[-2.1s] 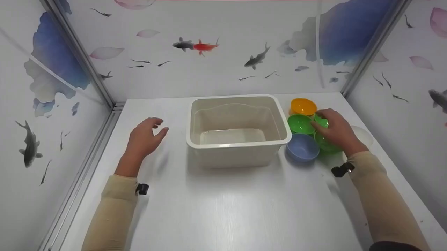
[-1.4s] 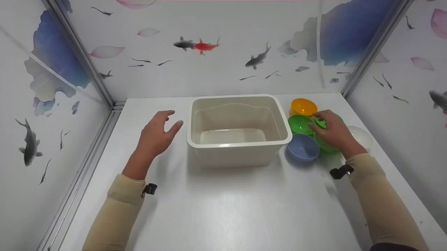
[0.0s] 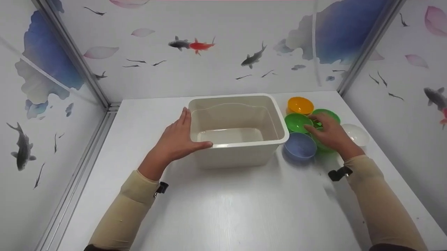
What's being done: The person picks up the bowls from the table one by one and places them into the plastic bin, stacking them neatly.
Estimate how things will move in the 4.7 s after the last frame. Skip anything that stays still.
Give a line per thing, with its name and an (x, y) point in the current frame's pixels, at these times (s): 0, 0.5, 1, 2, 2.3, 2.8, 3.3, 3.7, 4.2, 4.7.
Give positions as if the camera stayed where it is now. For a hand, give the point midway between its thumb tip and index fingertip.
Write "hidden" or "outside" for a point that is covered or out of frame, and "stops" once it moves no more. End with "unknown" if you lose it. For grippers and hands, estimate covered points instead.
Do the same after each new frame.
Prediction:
white bowl: (355, 135) (355, 135) (355, 135) (355, 135) (355, 135) (352, 134) (357, 123) (343, 112) (316, 102) (293, 101)
right hand: (308, 123) (314, 125) (341, 123) (360, 133) (359, 134) (358, 134) (363, 123) (348, 112) (321, 105) (299, 105)

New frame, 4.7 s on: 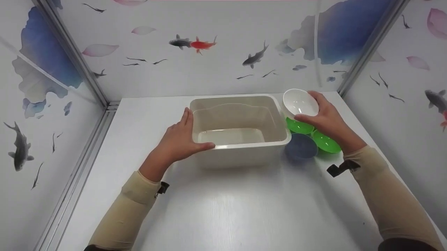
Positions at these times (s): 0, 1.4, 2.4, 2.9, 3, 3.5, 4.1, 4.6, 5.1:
white bowl: (300, 105) (259, 109) (236, 105) (225, 104) (223, 103) (219, 102) (214, 104) (210, 115) (209, 123)
right hand: (302, 106) (262, 109) (241, 105) (231, 105) (229, 104) (224, 104) (219, 105) (216, 116) (214, 124)

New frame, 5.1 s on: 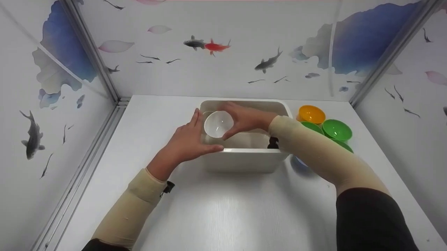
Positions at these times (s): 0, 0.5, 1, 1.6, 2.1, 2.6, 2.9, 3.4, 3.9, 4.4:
white bowl: (219, 125) (220, 132) (218, 134) stops
right hand: (223, 126) (223, 133) (223, 134) (224, 138) (227, 142) (228, 143) (229, 143) (229, 142) (239, 123) (276, 112)

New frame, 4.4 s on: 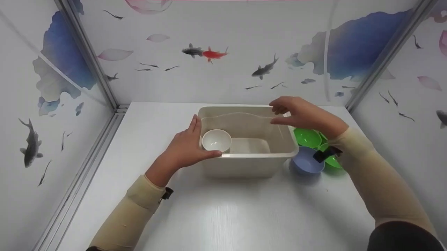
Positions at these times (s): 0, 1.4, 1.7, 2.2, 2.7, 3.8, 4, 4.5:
right hand: (273, 117) (342, 145) (339, 151) (340, 157) (341, 157) (337, 156) stops

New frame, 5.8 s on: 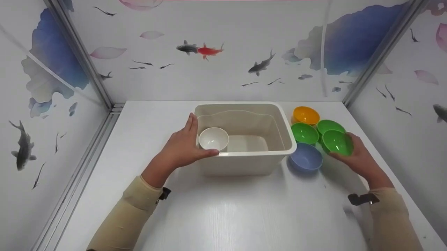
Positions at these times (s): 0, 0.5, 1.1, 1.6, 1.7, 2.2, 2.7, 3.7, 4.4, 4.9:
green bowl: (337, 144) (334, 137) (327, 131) (319, 125) (317, 124) (308, 120) (300, 116) (282, 116) (269, 114) (259, 114)
right hand: (339, 143) (335, 137) (328, 130) (321, 124) (320, 123) (311, 119) (303, 117) (284, 117) (272, 116) (262, 116)

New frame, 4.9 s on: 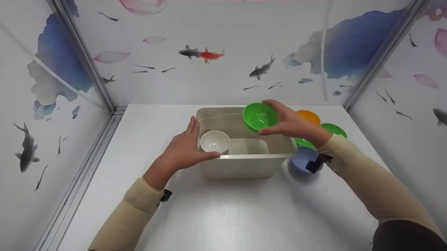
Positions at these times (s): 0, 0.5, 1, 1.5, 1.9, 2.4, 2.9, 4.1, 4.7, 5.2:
green bowl: (260, 117) (252, 116) (245, 112) (234, 112) (228, 114) (222, 120) (218, 128) (213, 139) stops
right hand: (263, 119) (256, 118) (248, 114) (239, 114) (233, 118) (227, 123) (222, 131) (220, 139) (218, 140) (220, 143)

